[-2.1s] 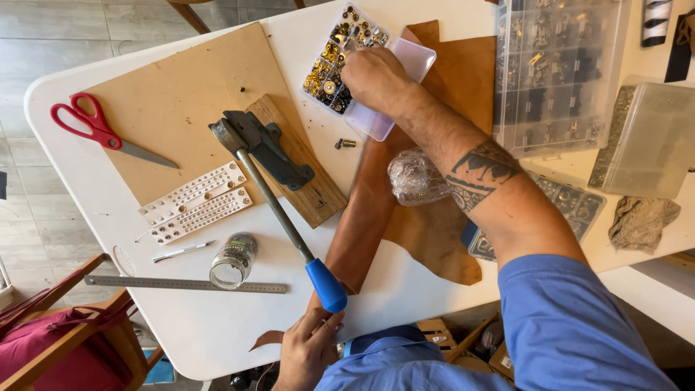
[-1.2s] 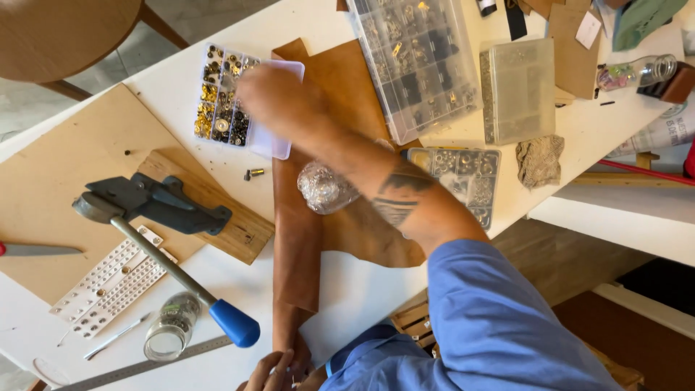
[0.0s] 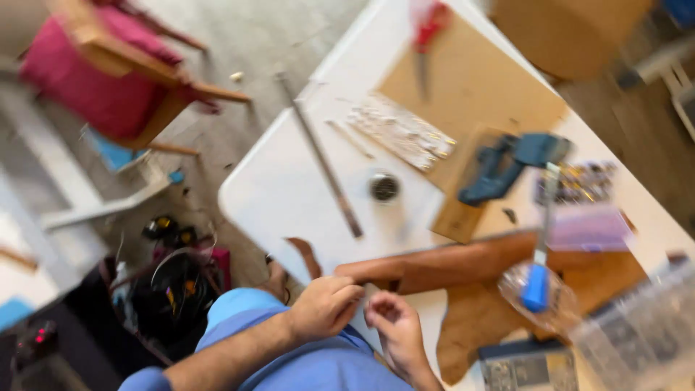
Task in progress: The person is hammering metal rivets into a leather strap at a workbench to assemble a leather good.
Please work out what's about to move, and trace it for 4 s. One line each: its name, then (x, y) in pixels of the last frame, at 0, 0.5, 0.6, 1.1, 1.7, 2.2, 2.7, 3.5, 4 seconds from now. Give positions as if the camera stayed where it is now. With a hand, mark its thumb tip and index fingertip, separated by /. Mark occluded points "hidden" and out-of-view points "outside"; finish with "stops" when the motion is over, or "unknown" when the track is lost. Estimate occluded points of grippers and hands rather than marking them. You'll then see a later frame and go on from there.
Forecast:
steel rivet setter rod: hidden (62, 308) (2, 308) outside hidden hidden hidden hidden hidden
left hand: (354, 302)/(363, 293) (63, 295)/(64, 294) (1, 301)/(8, 301) outside outside outside outside outside outside
right hand: (369, 315)/(376, 305) (136, 270)/(131, 261) (81, 280)/(74, 268) outside outside outside outside outside outside

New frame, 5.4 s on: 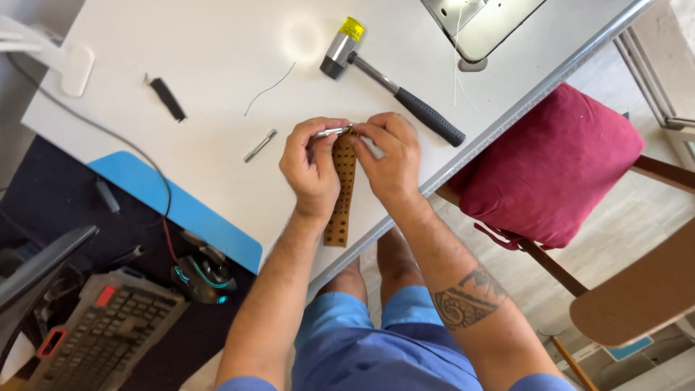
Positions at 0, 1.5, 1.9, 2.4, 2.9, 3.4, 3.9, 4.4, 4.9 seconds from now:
perforated tan leather strap: (343, 187) (348, 180) (349, 177) (351, 172) (345, 181) (341, 176) (335, 190) (337, 190) (334, 203)
steel rivet setter rod: (331, 131) (342, 137) (345, 134) (353, 140) (355, 141) (355, 135) (352, 139) (353, 141) (352, 145)
left hand: (331, 129)/(327, 125) (348, 131)/(344, 130) (349, 129)/(347, 128) (353, 129)/(357, 128) (346, 133)/(354, 132) (330, 132)/(344, 122) (355, 135)/(354, 123) (356, 130)/(350, 130) (357, 134)/(350, 135)
right hand: (351, 132)/(353, 126) (356, 127)/(357, 124) (359, 129)/(362, 123) (370, 131)/(367, 126) (366, 130)/(367, 127) (363, 129)/(360, 134) (353, 129)/(355, 139) (386, 120)/(382, 115) (412, 133)/(419, 119)

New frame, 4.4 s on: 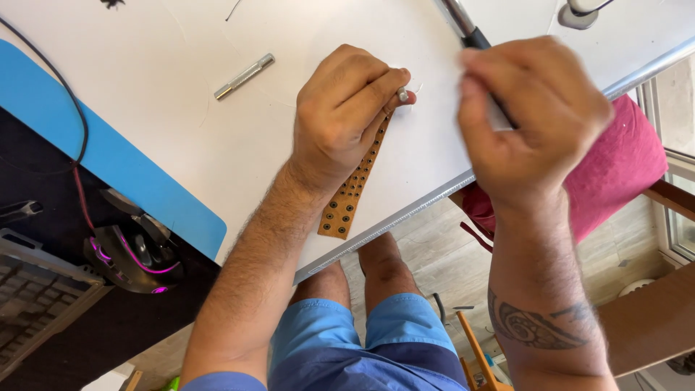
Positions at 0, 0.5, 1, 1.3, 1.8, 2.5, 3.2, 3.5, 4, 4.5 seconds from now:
perforated tan leather strap: (361, 172) (349, 189) (334, 209) (336, 212) (338, 215) (342, 211) (356, 182) (359, 175) (376, 153) (370, 169)
mallet with yellow and black head: (462, 20) (464, 30) (478, 165) (476, 161) (471, 157) (601, 232) (486, 24) (478, 19) stops
steel rivet setter rod: (402, 97) (398, 103) (397, 104) (399, 102) (404, 99) (410, 96) (393, 84) (384, 85) (360, 122) (392, 85)
small metal rivet: hidden hidden hidden hidden hidden hidden hidden hidden (417, 81) (426, 101)
left hand: (411, 79)/(404, 76) (411, 86)/(399, 85) (401, 92)/(391, 94) (403, 84)/(392, 97) (405, 88)/(394, 95) (409, 77)/(395, 100) (408, 84)/(401, 77) (406, 83)/(403, 78) (384, 126)/(385, 102) (402, 89)/(402, 87)
right hand: (466, 70)/(462, 59) (487, 102)/(498, 84) (489, 233)/(499, 198) (491, 226)/(490, 189) (498, 230)/(491, 200) (520, 254)/(543, 233) (501, 98)/(526, 51) (436, 90)/(455, 59) (422, 82)/(423, 72) (430, 99)/(436, 82)

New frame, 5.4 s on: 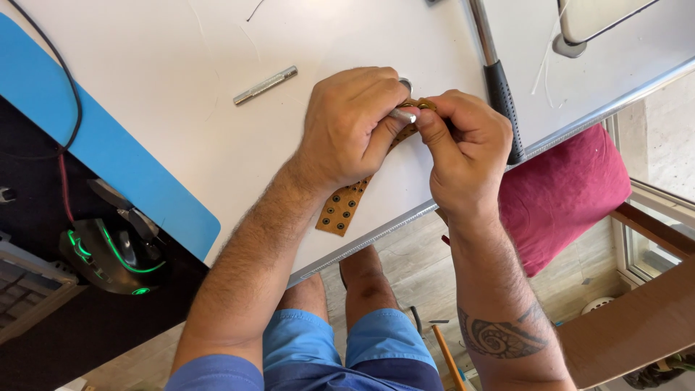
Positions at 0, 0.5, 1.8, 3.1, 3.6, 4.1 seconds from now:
perforated tan leather strap: (358, 187) (355, 184) (388, 138) (349, 219) (372, 233) outside
steel rivet setter rod: (403, 115) (393, 108) (378, 58) (364, 107) stops
left hand: (418, 101)/(392, 117) (405, 99)/(393, 114) (365, 67)/(384, 45) (318, 216)/(268, 208) (318, 194)/(301, 201) outside
right hand: (415, 104)/(410, 113) (407, 107)/(412, 112) (450, 110)/(455, 101) (400, 261)/(398, 249) (407, 276)/(407, 262) outside

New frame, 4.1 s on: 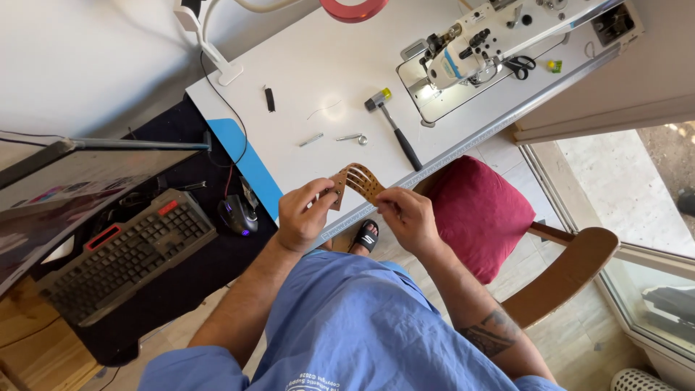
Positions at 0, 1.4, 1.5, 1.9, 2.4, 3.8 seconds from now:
perforated tan leather strap: (358, 176) (361, 175) (361, 174) (365, 176) (366, 185) (373, 199)
left hand: (332, 190)/(337, 199) (348, 185)/(348, 159) (349, 184)/(350, 159) (362, 198)/(357, 167) (361, 203)/(358, 181) (366, 215)/(365, 196)
right hand: (382, 202)/(377, 197) (359, 193)/(368, 188) (359, 192)/(369, 188) (365, 193)/(374, 192) (369, 205)/(383, 202) (374, 218)/(382, 212)

